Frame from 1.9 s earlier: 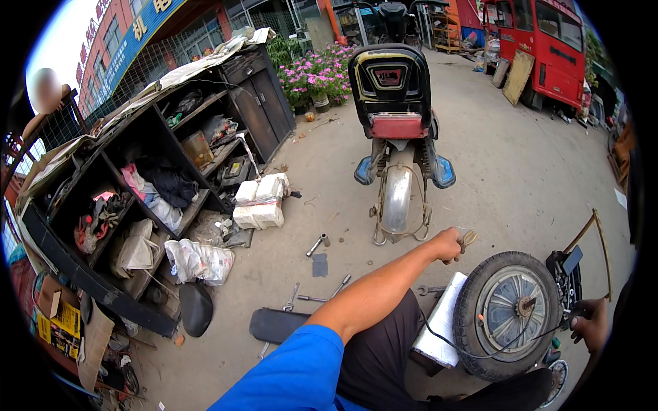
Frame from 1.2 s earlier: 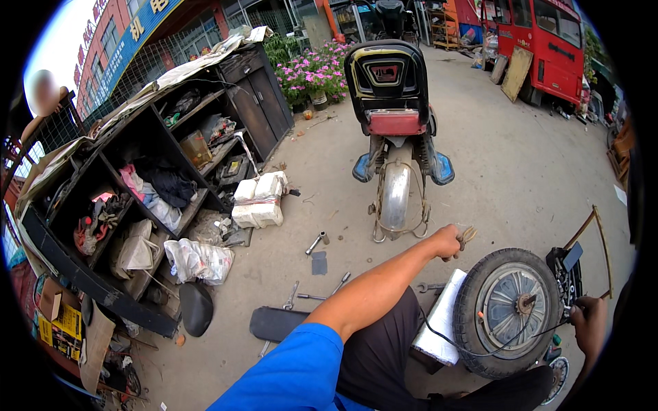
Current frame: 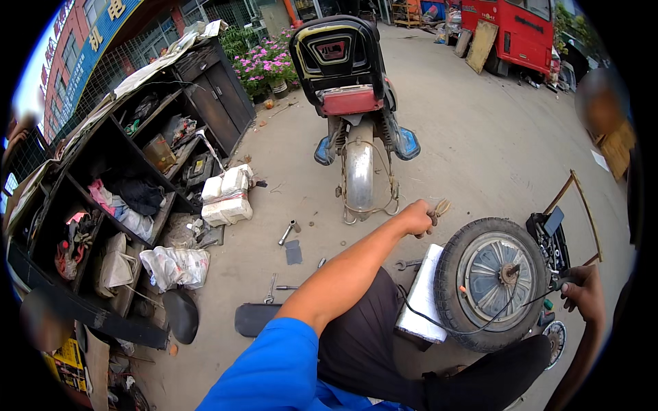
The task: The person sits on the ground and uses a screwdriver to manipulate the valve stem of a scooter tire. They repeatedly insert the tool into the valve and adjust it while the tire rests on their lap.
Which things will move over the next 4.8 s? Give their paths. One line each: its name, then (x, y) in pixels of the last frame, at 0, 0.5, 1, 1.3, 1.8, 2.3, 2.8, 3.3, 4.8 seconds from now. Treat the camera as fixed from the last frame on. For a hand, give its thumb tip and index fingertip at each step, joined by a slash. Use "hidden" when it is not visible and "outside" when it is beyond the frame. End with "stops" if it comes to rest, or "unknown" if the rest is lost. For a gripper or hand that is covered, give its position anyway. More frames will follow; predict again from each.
green and black T-handle screwdriver: (561, 283) (559, 279) (563, 276) (557, 293) (556, 277) (561, 280) (541, 296) stops
left hand: (430, 230)/(434, 226) (420, 226)/(423, 223) stops
right hand: (563, 286)/(568, 281) (558, 283)/(563, 267) (560, 279)/(570, 276) (559, 266)/(561, 275) (553, 285)/(561, 277) (557, 290)/(563, 279) (538, 304)/(546, 292) (536, 302)/(545, 292) (538, 308)/(544, 296)

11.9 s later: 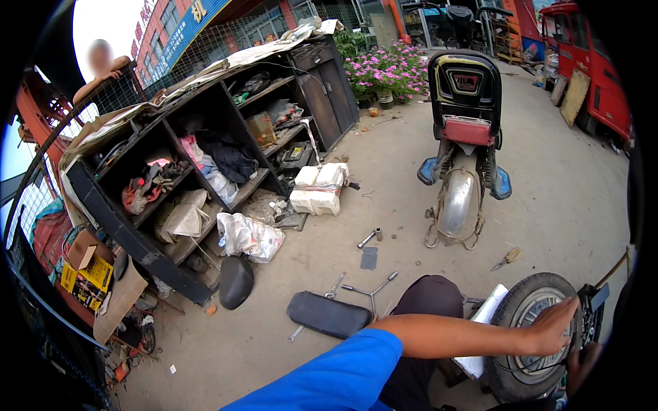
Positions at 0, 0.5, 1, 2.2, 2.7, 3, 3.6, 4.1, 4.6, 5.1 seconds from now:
green and black T-handle screwdriver: hidden (576, 355) (574, 351) (574, 353) (571, 351) (570, 341) (563, 360) (571, 349) (568, 358) (571, 358)
left hand: (564, 337)/(576, 303) (559, 364)/(578, 333) (560, 353)/(574, 329) (559, 345)/(568, 318) (561, 366)/(572, 341) (566, 353)/(573, 338) (553, 382)/(573, 343) (569, 349)/(577, 337) (557, 380)/(574, 344) (567, 358)/(573, 348)

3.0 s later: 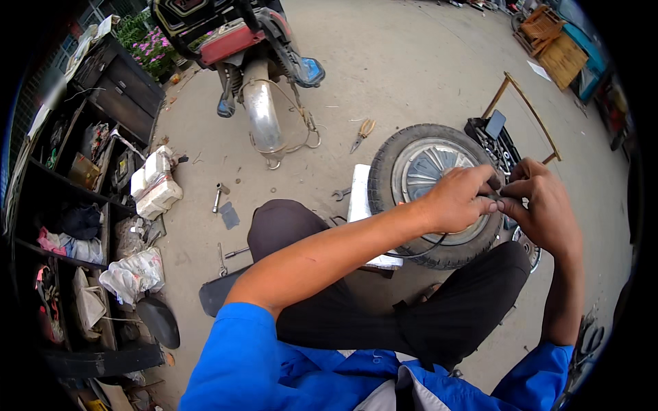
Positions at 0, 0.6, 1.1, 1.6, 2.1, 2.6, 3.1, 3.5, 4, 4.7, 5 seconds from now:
green and black T-handle screwdriver: (496, 197) (499, 221) (504, 206) (505, 216) (510, 215) (503, 230) (503, 216) (504, 214) (514, 202) (472, 196) (469, 195)
left hand: (498, 212)/(498, 192) (502, 249)/(501, 198) (499, 207)/(503, 189) (506, 245)/(504, 199) (504, 218)/(504, 202) (501, 221)/(497, 199) (500, 226)/(502, 200) (500, 196)/(493, 184) (475, 182)/(471, 177) (436, 170)/(434, 166) (437, 176)/(437, 172)
right hand: (508, 213)/(513, 199) (513, 199)/(512, 199) (510, 215)/(519, 205) (514, 201)/(516, 195) (517, 217)/(522, 208) (509, 210)/(510, 202) (510, 220)/(512, 207) (500, 223)/(513, 214) (513, 214)/(525, 214) (474, 213)/(486, 208) (471, 212)/(484, 208)

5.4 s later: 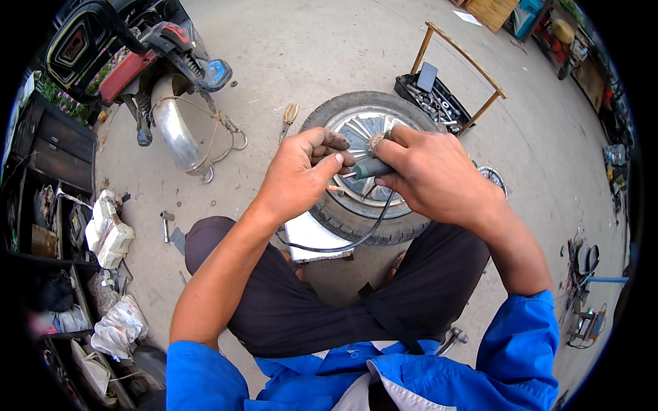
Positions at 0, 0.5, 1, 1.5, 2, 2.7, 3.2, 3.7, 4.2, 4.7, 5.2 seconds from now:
green and black T-handle screwdriver: (374, 167) (385, 161) (385, 160) (373, 151) (388, 161) (388, 153) (384, 175) (373, 150) (393, 152) (379, 166) (382, 141)
left hand: (342, 158)/(345, 147) (404, 196)/(378, 140) (394, 170)/(390, 153) (383, 173)/(383, 159) (387, 168)/(395, 165) (408, 187)/(388, 141) (375, 140)/(397, 165) (376, 170)/(378, 151) (393, 164)/(395, 152) (377, 147)/(389, 149) (397, 187)/(380, 143)
right hand: (385, 173)/(398, 159) (385, 142)/(406, 157) (398, 159)/(400, 144) (390, 152)/(382, 138) (404, 159)/(409, 149) (396, 146)/(417, 156) (411, 156)/(388, 134) (393, 165)/(413, 153) (411, 126)/(419, 130) (400, 175)/(384, 140) (381, 146)/(387, 127)

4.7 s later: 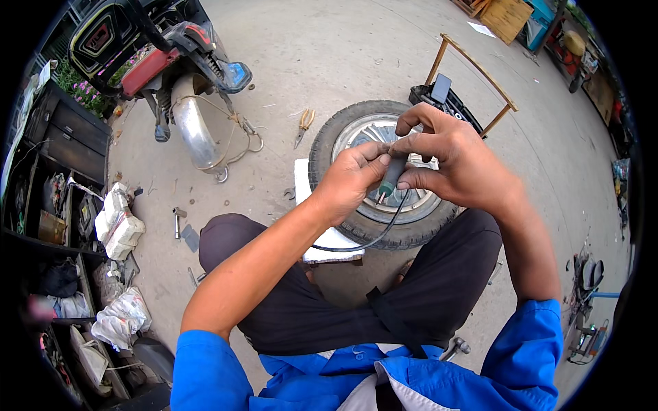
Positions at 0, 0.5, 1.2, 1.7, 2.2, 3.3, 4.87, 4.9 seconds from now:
green and black T-handle screwdriver: (393, 173) (396, 149) (399, 178) (392, 176) (399, 174) (393, 166) stops
left hand: (392, 154)/(402, 156) (409, 192)/(395, 150) (389, 148)/(400, 151) (400, 188)/(398, 153) (390, 151)/(409, 173) (393, 176)/(404, 172) (399, 186)/(395, 147) (396, 181)/(396, 150)
right hand: (412, 181)/(399, 148) (396, 153)/(402, 135) (410, 167)/(431, 169) (403, 157)/(421, 168) (414, 178)/(396, 146) (414, 166)/(423, 166) (410, 155)/(435, 157) (412, 156)/(433, 156)

